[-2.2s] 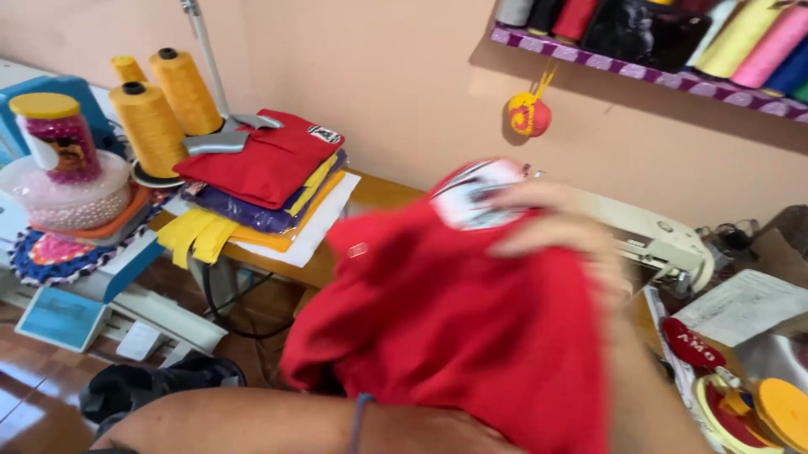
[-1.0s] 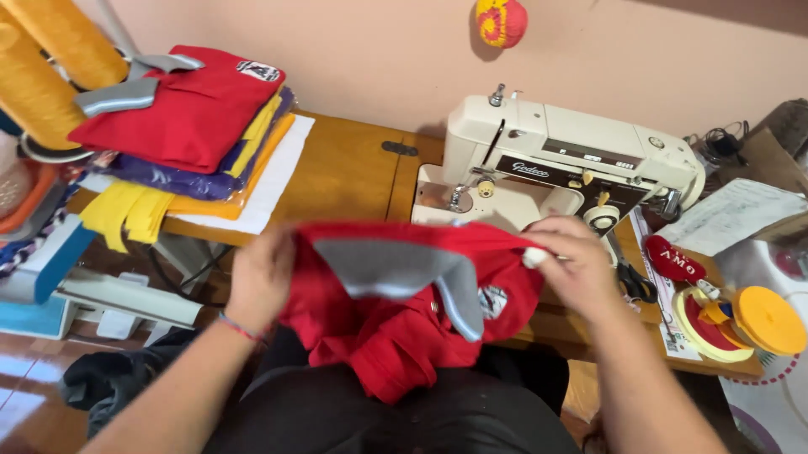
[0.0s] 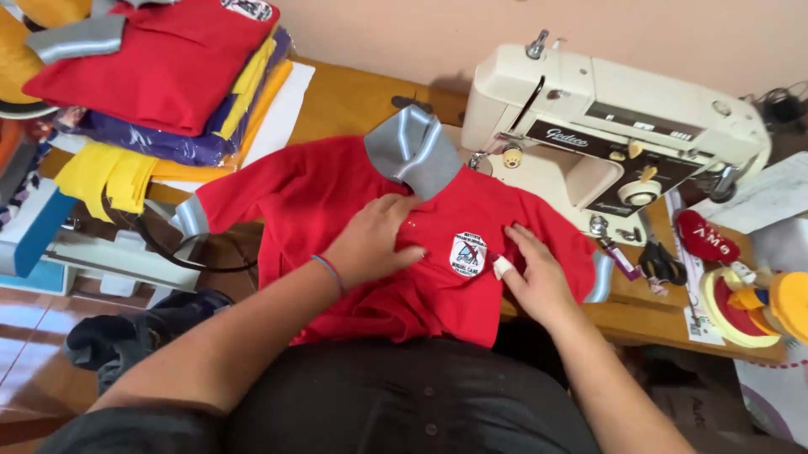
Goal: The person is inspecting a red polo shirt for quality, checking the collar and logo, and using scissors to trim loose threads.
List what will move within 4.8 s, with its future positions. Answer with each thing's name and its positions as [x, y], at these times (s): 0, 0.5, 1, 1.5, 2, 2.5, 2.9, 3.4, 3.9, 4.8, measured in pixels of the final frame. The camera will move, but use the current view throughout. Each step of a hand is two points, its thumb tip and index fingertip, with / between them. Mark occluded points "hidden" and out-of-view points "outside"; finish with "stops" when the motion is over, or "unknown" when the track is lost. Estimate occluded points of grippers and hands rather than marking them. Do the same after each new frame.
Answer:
red polo shirt with grey collar: [410, 271] [410, 256] [378, 235] [364, 248] [372, 259] [370, 255] [370, 256] [370, 255] [386, 261] [442, 292]
left hand: [420, 252]/[422, 200] [404, 237]/[392, 222] [483, 300]/[483, 291] [460, 289]/[449, 230] [460, 303]/[450, 270] [460, 255]/[463, 251] [457, 251]/[463, 253] [464, 277]/[457, 231] [473, 266]/[487, 230] [471, 243]/[487, 240]
right hand: [502, 266]/[505, 228] [504, 285]/[503, 239] [487, 273]/[483, 286] [525, 236]/[530, 253] [537, 241]/[493, 235] [542, 243]/[489, 237] [538, 244]/[485, 239] [538, 245]/[488, 240] [506, 274]/[487, 251] [536, 308]/[525, 289]

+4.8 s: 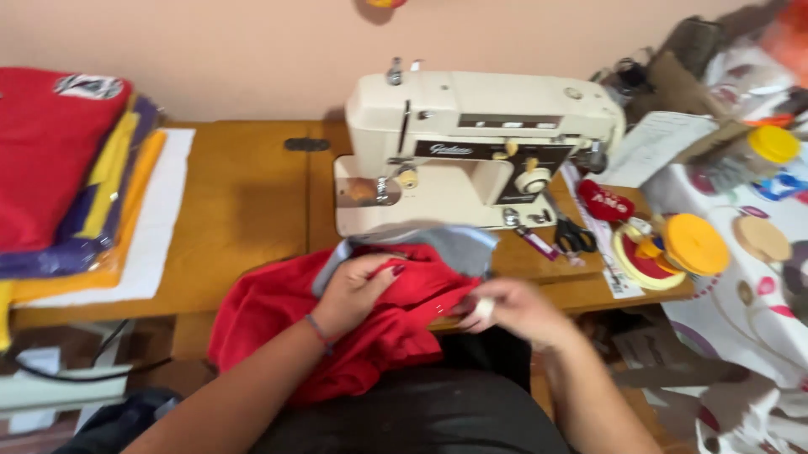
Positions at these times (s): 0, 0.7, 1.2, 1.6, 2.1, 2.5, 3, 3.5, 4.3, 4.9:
red polo shirt with grey collar: [379, 325] [368, 329] [368, 332] [368, 329] [367, 330] [366, 330] [368, 329] [369, 328] [368, 328] [346, 317]
black-handled scissors: [569, 230] [581, 225] [484, 292] [458, 279] [454, 276] [456, 276] [459, 276] [597, 288] [614, 238] [561, 242]
left hand: [395, 268]/[409, 261] [416, 269]/[414, 281] [414, 278]/[431, 277] [416, 287]/[425, 282] [415, 288]/[413, 289] [416, 285]/[417, 288] [418, 283]/[422, 286] [416, 280]/[431, 283] [413, 280]/[427, 268] unknown
right hand: [476, 310]/[463, 294] [592, 248]/[598, 224] [506, 324]/[495, 283] [482, 300]/[468, 266] [483, 294]/[468, 266] [480, 294]/[466, 266] [481, 295]/[468, 268] [562, 312]/[602, 288] [608, 253]/[627, 249] [546, 254]/[547, 242]

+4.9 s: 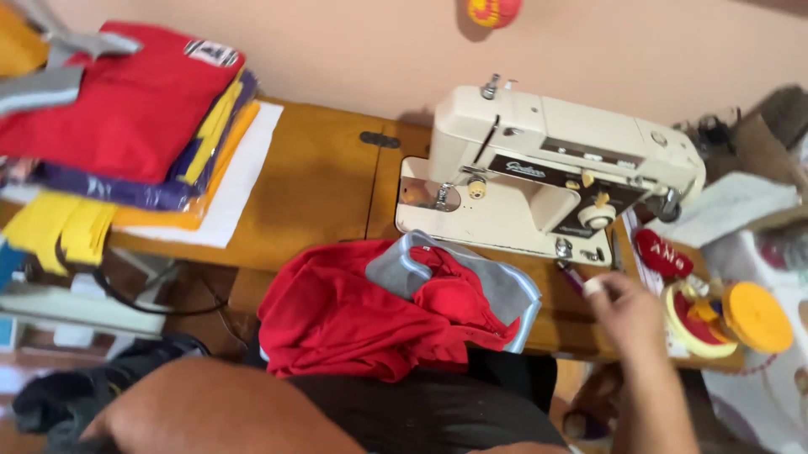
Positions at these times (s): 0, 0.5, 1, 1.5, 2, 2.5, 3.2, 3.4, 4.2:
red polo shirt with grey collar: [385, 313] [388, 309] [396, 329] [424, 340] [398, 356] [397, 347] [406, 310] [463, 361] [407, 319]
right hand: [597, 289]/[599, 277] [509, 284]/[516, 268] [496, 284]/[491, 285] [527, 289]/[516, 296] [487, 363]/[459, 341] [458, 350]/[462, 344] [705, 304]/[712, 245] [763, 301]/[743, 269] [430, 289]/[422, 257]

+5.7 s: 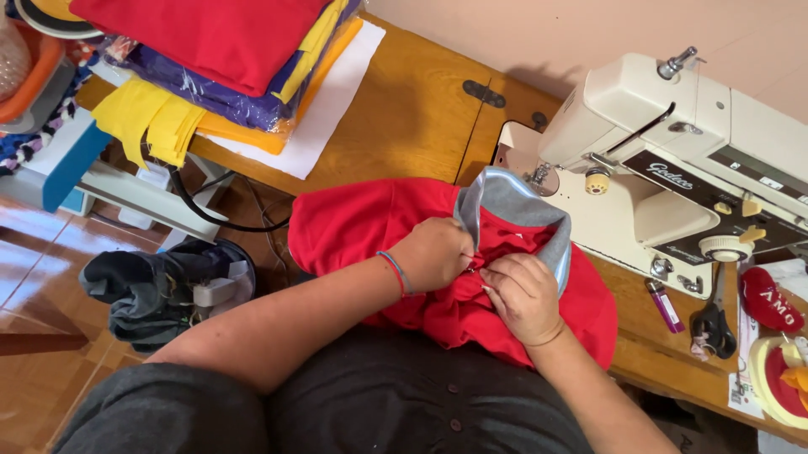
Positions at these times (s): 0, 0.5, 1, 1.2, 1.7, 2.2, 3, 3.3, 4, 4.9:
red polo shirt with grey collar: [454, 300] [456, 302] [457, 305] [456, 308] [453, 289] [455, 282] [458, 284] [460, 288] [459, 288] [457, 295]
left hand: [469, 263]/[463, 262] [470, 260]/[463, 261] [473, 256]/[456, 263] [473, 256]/[457, 265] [460, 238]/[508, 207] [496, 235]/[491, 229] [499, 250]/[498, 242] [497, 256]/[495, 249] [491, 261]/[491, 255] [490, 273]/[493, 254]
right hand: [481, 280]/[481, 273] [479, 276]/[482, 273] [475, 276]/[482, 274] [474, 275]/[481, 273] [497, 285]/[510, 266] [516, 286]/[517, 271] [514, 269]/[515, 273] [511, 275]/[513, 277] [510, 272]/[513, 275] [503, 269]/[519, 257]

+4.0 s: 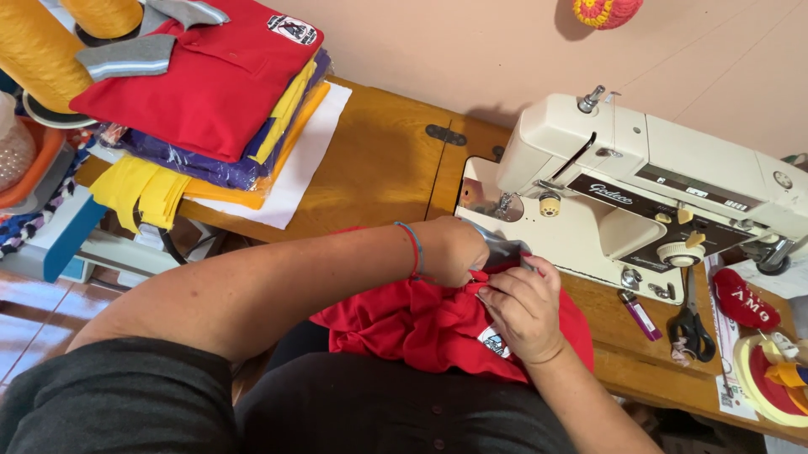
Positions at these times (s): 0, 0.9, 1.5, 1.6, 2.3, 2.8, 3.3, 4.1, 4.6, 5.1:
red polo shirt with grey collar: [436, 313] [437, 320] [442, 317] [442, 315] [440, 303] [426, 310] [434, 328] [442, 303] [445, 324] [512, 349]
left hand: [464, 284]/[465, 278] [466, 296]/[468, 278] [459, 276]/[454, 266] [460, 279]/[453, 268] [468, 234]/[456, 216] [422, 231]/[418, 230] [399, 238]/[405, 246] [403, 249]/[396, 241] [386, 278]/[384, 262] [457, 130]/[403, 120]
right hand: [477, 292]/[482, 295] [476, 291]/[488, 277] [494, 274]/[494, 260] [492, 273]/[493, 260] [530, 270]/[526, 277] [523, 302]/[535, 296] [525, 302]/[519, 272] [527, 286]/[534, 284] [537, 344]/[538, 338] outside

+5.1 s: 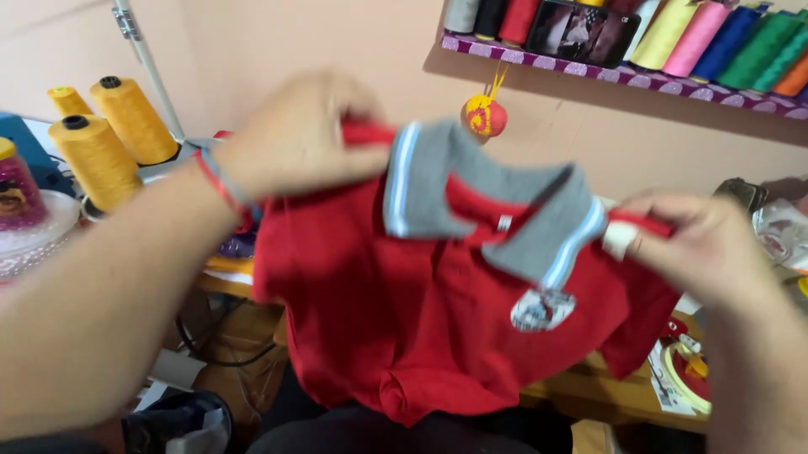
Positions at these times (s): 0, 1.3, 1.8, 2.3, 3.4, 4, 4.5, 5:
red polo shirt with grey collar: [442, 290] [499, 210] [589, 232] [652, 247] [419, 347] [419, 335] [426, 342] [422, 356]
right hand: [607, 236]/[608, 221] [777, 19]/[801, 29] unknown

